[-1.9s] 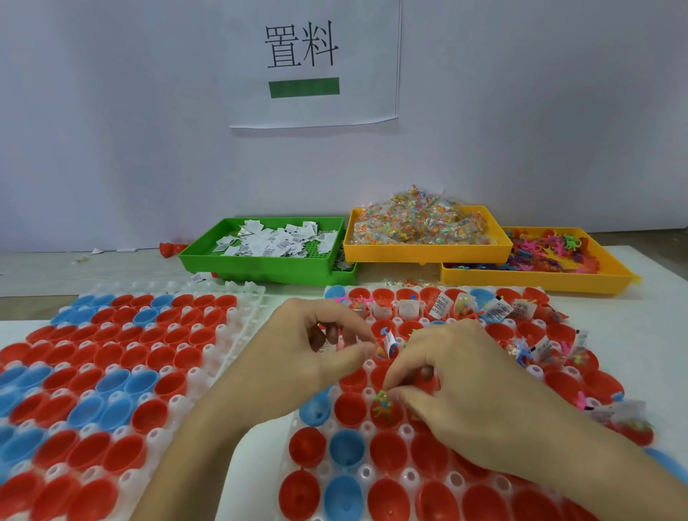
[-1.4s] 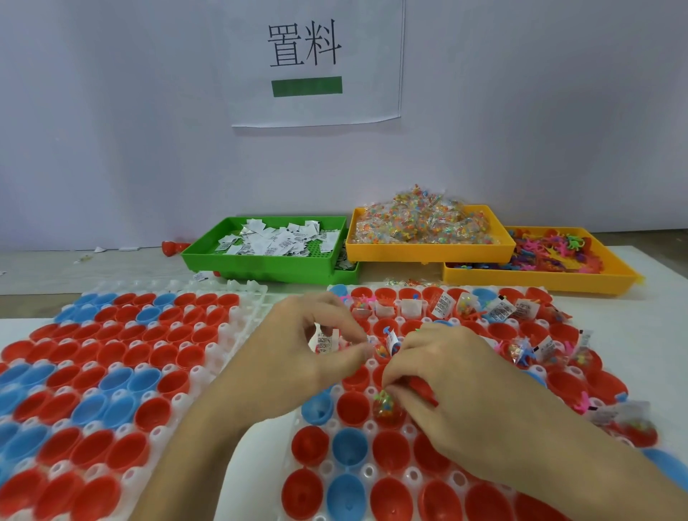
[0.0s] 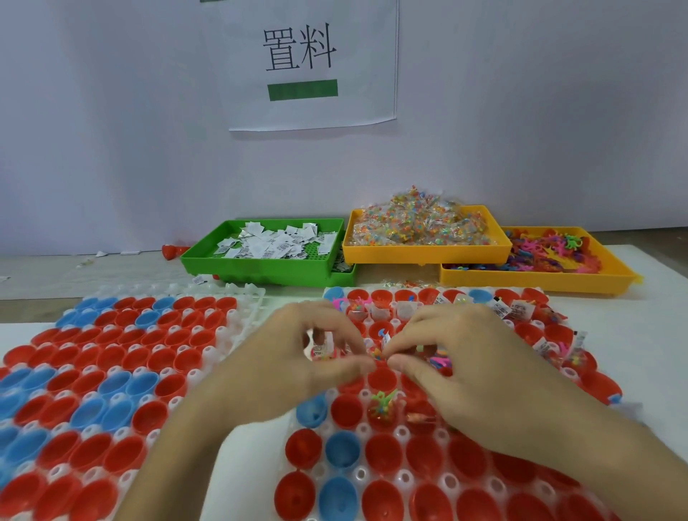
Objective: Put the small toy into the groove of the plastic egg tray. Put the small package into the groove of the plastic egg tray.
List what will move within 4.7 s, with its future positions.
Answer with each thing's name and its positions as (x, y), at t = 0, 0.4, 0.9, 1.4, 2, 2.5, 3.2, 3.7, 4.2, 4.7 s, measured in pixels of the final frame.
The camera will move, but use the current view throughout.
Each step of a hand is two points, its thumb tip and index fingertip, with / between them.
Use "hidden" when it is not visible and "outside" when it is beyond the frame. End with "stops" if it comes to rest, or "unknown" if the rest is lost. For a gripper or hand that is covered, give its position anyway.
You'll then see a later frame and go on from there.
white printed paper slip: hidden hidden hidden (373, 250) (390, 331) (393, 335) (387, 403) (389, 408) (381, 408) (381, 408)

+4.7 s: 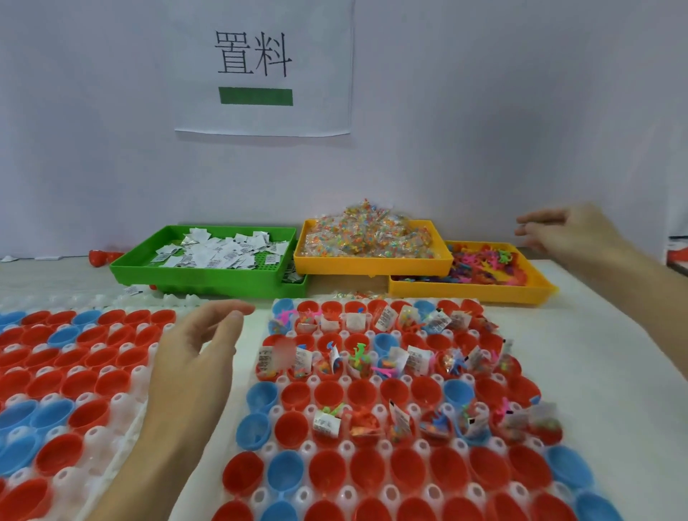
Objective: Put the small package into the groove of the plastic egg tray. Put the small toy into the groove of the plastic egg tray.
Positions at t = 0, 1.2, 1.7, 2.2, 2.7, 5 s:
small dark plastic toy: hidden hidden hidden hidden (470, 270) (289, 427)
left hand: (233, 311)/(259, 308) (238, 319)/(266, 310) (239, 320)/(266, 312) (237, 318)/(263, 309) (238, 317)/(265, 308) (257, 335)/(281, 339)
right hand: (524, 229)/(514, 224) (471, 265)/(471, 269) (465, 273)/(463, 258) (480, 250)/(468, 248) (475, 268)/(465, 270) (275, 375)/(277, 378)

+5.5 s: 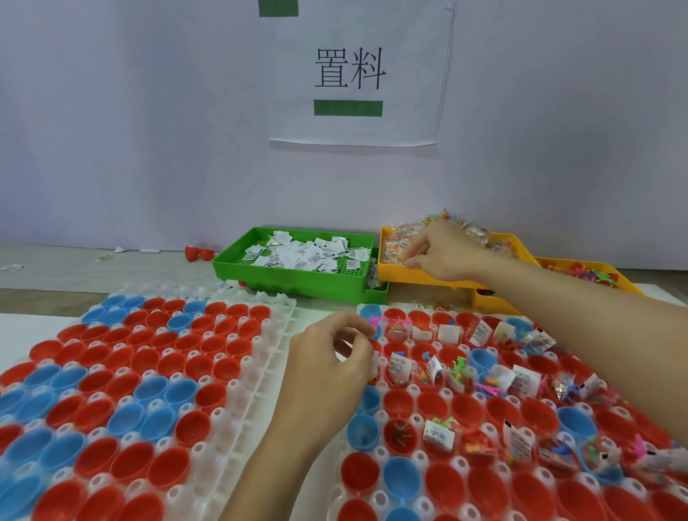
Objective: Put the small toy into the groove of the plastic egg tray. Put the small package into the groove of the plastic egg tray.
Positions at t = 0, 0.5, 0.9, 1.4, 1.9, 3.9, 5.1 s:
clear packet of colorful beads: hidden (449, 254) (406, 318) (387, 327) (397, 323) (400, 436) (400, 436)
left hand: (360, 335)/(383, 337) (375, 326)/(393, 326) (400, 320)/(408, 318) (388, 325)/(387, 335) (407, 332)/(401, 324) (331, 309)/(348, 313) (338, 317)/(361, 321)
right hand: (404, 261)/(402, 261) (449, 239)/(443, 243) (409, 306)/(400, 308) (391, 319)/(390, 320) (404, 314)/(394, 315) (378, 341)/(368, 349) (340, 255)/(341, 251)

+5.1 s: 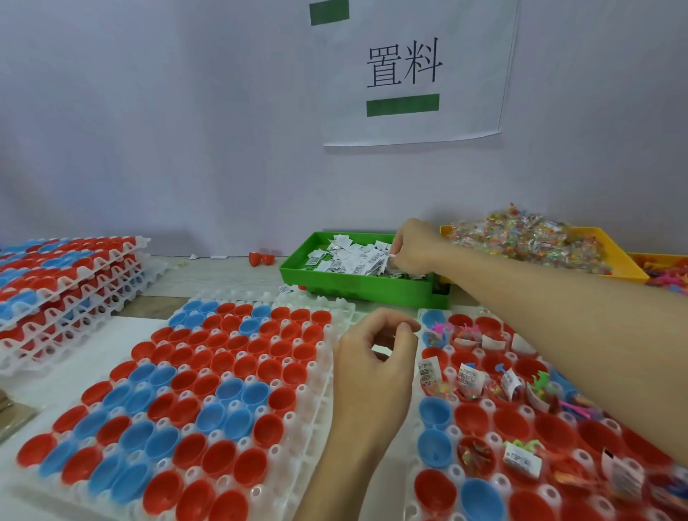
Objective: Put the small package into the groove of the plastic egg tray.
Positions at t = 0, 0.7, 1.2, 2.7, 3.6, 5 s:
white printed paper slip: hidden (408, 237) (457, 327) (464, 431) (470, 441) (478, 442)
left hand: (403, 327)/(429, 332) (400, 322)/(425, 326) (465, 338)/(475, 347) (487, 471)/(484, 453) (479, 476)/(477, 442) (397, 327)/(421, 324)
right hand: (397, 258)/(397, 253) (408, 231)/(410, 234) (465, 323)/(457, 320) (465, 431)/(464, 433) (455, 435)/(467, 432) (658, 300)/(668, 297)

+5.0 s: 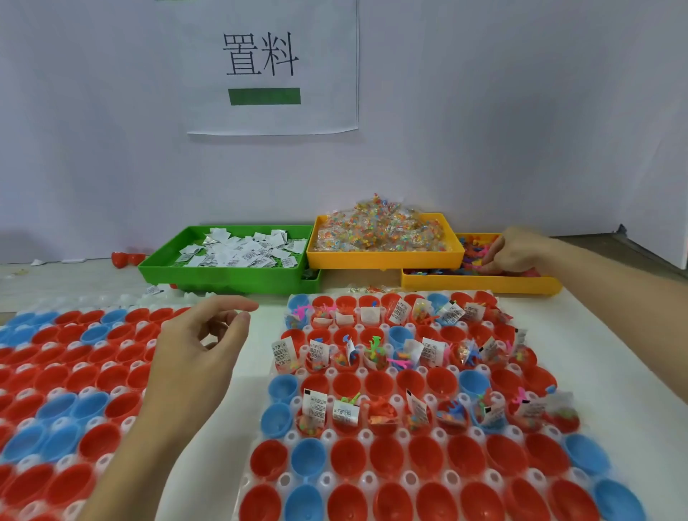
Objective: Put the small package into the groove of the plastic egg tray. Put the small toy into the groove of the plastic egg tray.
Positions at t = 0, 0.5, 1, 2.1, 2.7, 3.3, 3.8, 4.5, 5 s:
small red plastic toy: hidden (471, 235) (317, 315) (280, 400) (279, 408) stops
clear packet of colorful beads: hidden hidden hidden hidden hidden hidden hidden (398, 212) (212, 301)
left hand: (245, 313)/(263, 307) (253, 310)/(272, 305) (311, 325)/(315, 314) (281, 398)/(282, 399) (277, 406)/(281, 407) (242, 319)/(258, 314) (239, 320)/(256, 313) (245, 314)/(260, 308) (230, 297)/(229, 288)
right hand: (477, 269)/(485, 266) (474, 228)/(470, 226) (324, 307)/(322, 307) (323, 307)/(318, 314) (326, 303)/(321, 312) (364, 248)/(353, 248) (382, 247)/(391, 234) (397, 209)/(398, 202) (211, 286)/(202, 285)

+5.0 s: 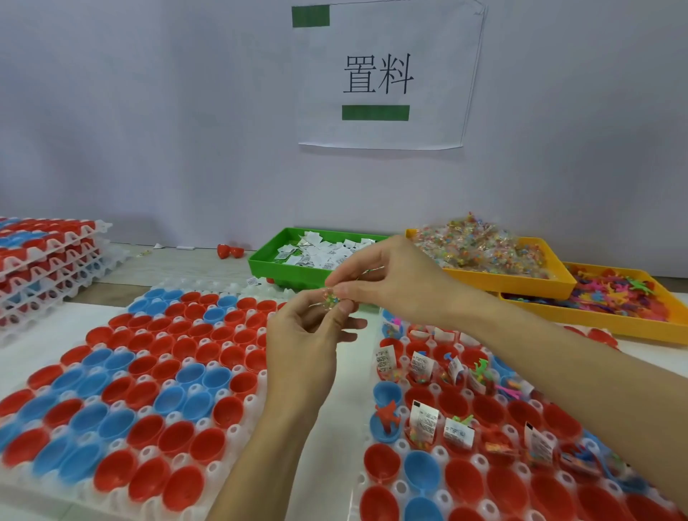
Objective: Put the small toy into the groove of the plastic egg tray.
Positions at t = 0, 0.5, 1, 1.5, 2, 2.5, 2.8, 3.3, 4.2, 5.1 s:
clear packet of colorful beads: (331, 301) (323, 309) (338, 315) (379, 315) (385, 322) (390, 322) (396, 318) (389, 312) (370, 306) (380, 414)
white printed paper slip: hidden hidden (381, 242) (399, 307) (403, 315) (400, 315) (403, 314) (395, 309) hidden hidden
left hand: (348, 299)/(347, 290) (332, 306)/(337, 310) (351, 309)/(353, 310) (399, 325)/(383, 314) (415, 329)/(394, 316) (413, 335)/(398, 320) (391, 315)/(396, 311) (378, 310)/(385, 302) (370, 313)/(373, 304) (300, 295)/(315, 284)
right hand: (333, 286)/(324, 285) (353, 267)/(366, 263) (371, 253)/(381, 241) (384, 322)/(386, 305) (401, 318)/(386, 289) (400, 311)/(389, 294) (401, 307)/(396, 283) (393, 301)/(404, 278) (378, 308)/(372, 302) (380, 393)/(370, 400)

